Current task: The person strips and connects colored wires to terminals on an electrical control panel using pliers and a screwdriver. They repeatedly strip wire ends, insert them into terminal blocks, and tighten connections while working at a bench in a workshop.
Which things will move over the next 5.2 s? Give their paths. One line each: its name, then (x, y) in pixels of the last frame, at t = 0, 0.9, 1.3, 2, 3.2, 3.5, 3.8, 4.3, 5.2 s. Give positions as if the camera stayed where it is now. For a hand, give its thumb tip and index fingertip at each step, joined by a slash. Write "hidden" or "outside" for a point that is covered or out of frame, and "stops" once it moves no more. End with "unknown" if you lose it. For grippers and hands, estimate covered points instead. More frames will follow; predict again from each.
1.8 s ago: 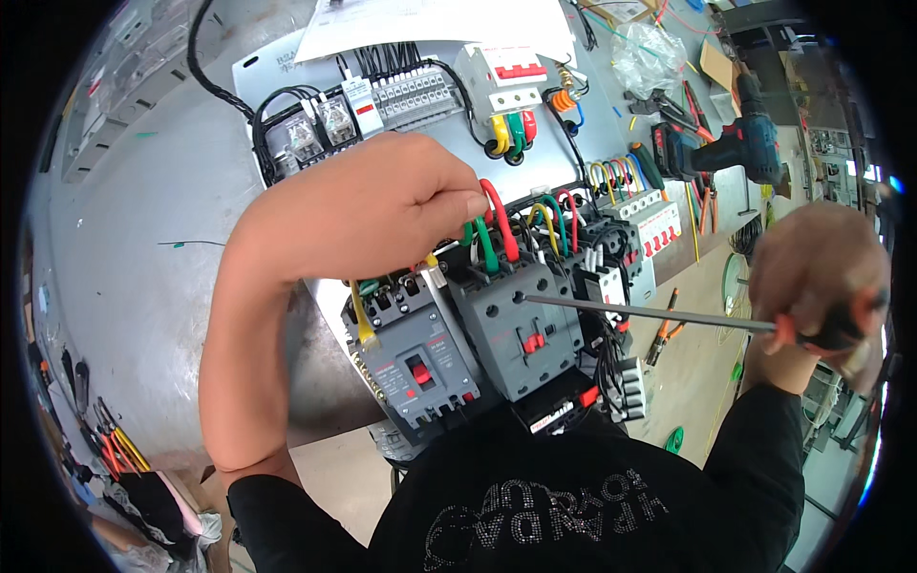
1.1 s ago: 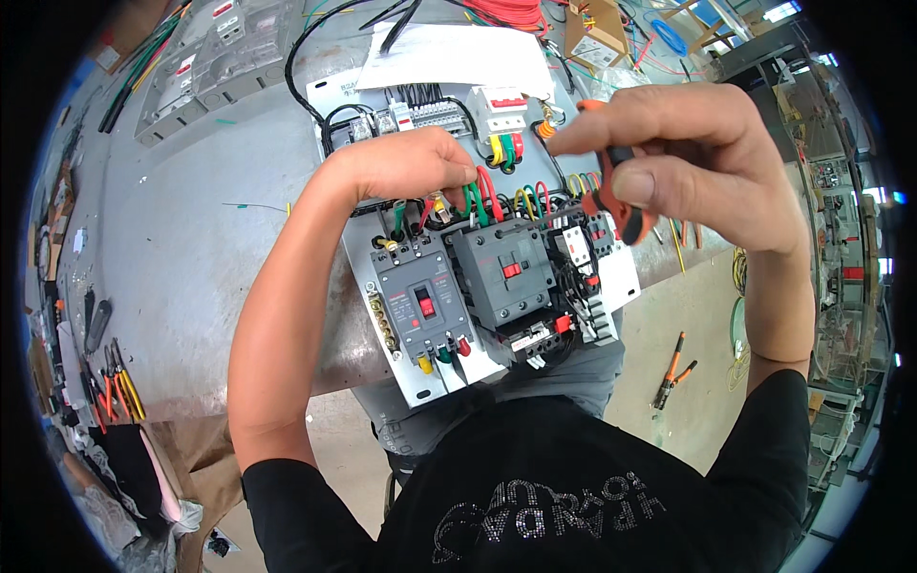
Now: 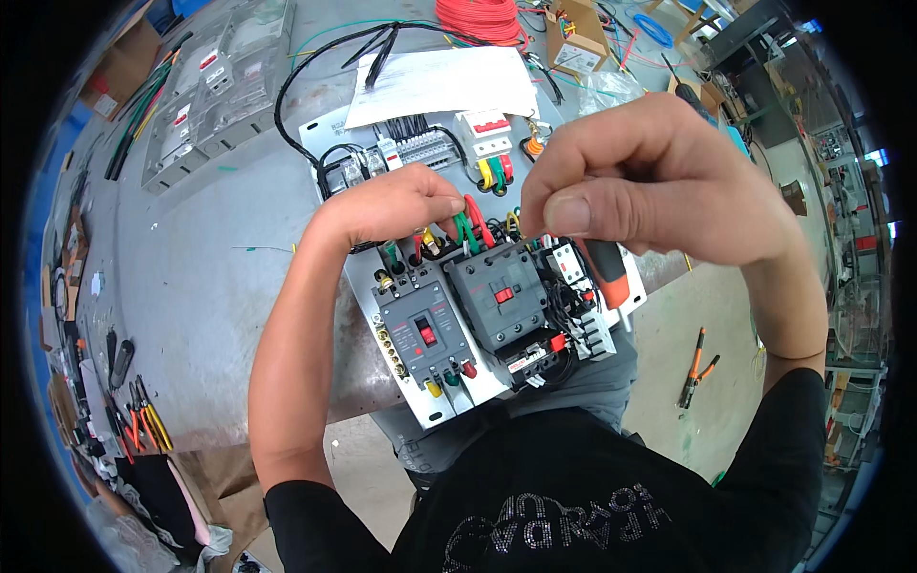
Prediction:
orange and black screwdriver: (603, 265) (562, 218) (598, 263) (583, 217) (577, 231) (576, 234) (551, 198) (544, 194) (568, 250)
left hand: (459, 206)/(456, 227) (456, 203)/(458, 218) (446, 203)/(446, 219) (438, 202)/(441, 205) (458, 214)/(465, 200) (442, 203)/(440, 198) (456, 200)/(454, 215) stops
right hand: (563, 238)/(525, 204) (559, 213)/(530, 132) (528, 207)/(495, 176) (533, 245)/(467, 155) (485, 219)/(478, 153) (487, 186)/(439, 159) (553, 235)/(506, 131) (514, 201)/(545, 166) (526, 119)/(537, 202)

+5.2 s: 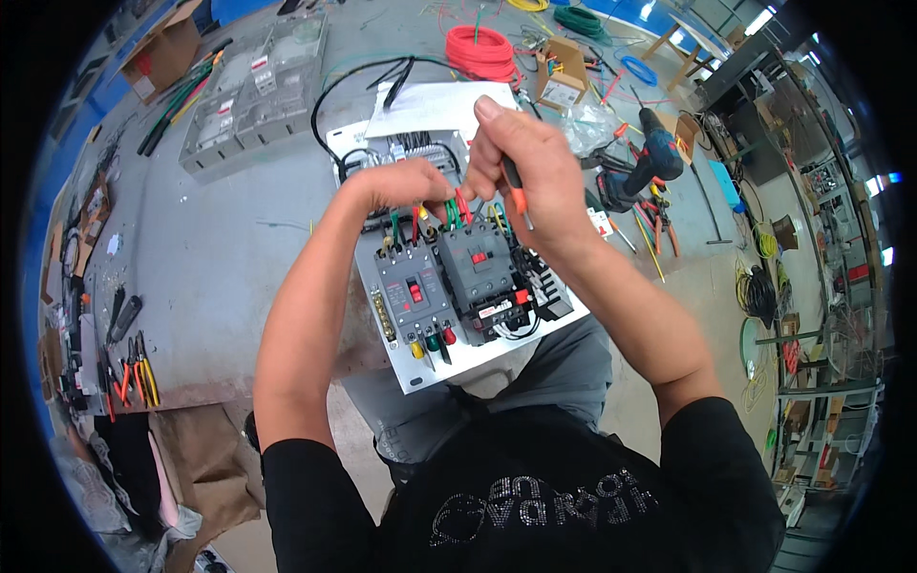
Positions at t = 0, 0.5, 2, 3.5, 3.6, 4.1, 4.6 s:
orange and black screwdriver: (516, 189) hidden (487, 216) (562, 159) stops
left hand: (451, 196)/(452, 211) (452, 196)/(454, 208) (447, 216)/(454, 208) (448, 212)/(449, 216) (450, 212)/(450, 215) (451, 208)/(448, 213) (448, 200)/(449, 202)
right hand: (488, 109)/(499, 166) (538, 295)/(481, 209) (476, 194)/(464, 179) (467, 221)/(461, 213) (470, 221)/(467, 213) (470, 221)/(474, 210) (466, 214)/(470, 204)

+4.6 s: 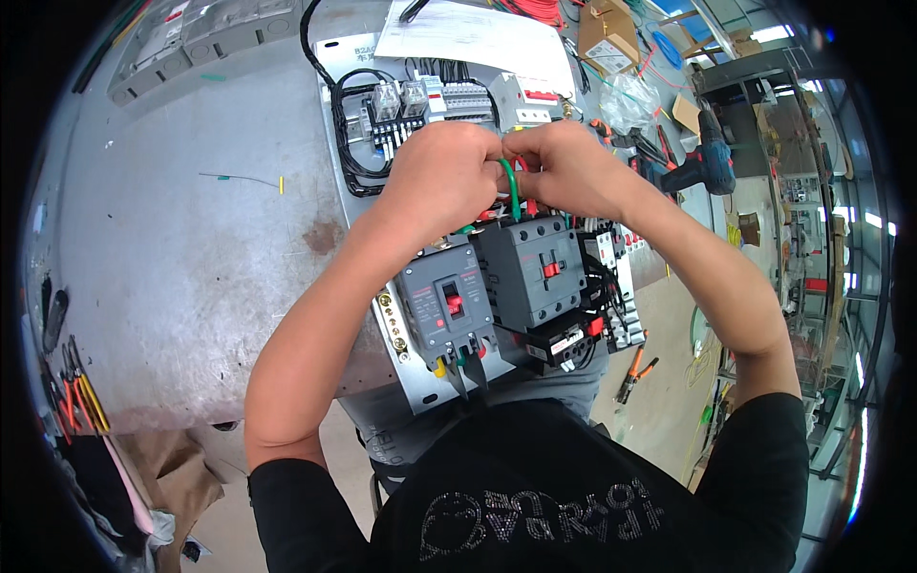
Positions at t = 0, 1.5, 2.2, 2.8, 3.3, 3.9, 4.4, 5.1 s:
short yellow wire: hidden (479, 185) (477, 177) (478, 188) (464, 182) (451, 194) (452, 197) (460, 178)
short red wire: (521, 169) (534, 190) stops
left hand: (489, 163)/(486, 165) (483, 201)/(476, 207) (499, 186)/(475, 200) (497, 184)/(472, 198) (495, 195)/(474, 199) (485, 193)/(470, 204) (482, 190)/(467, 203) (462, 172)/(475, 176)
right hand: (507, 185)/(510, 170) (513, 174)/(503, 168) (514, 159)/(495, 154) (505, 187)/(505, 187) (536, 152)/(515, 145) (521, 166)/(496, 166) (499, 190)/(491, 184) (470, 171)/(481, 174)

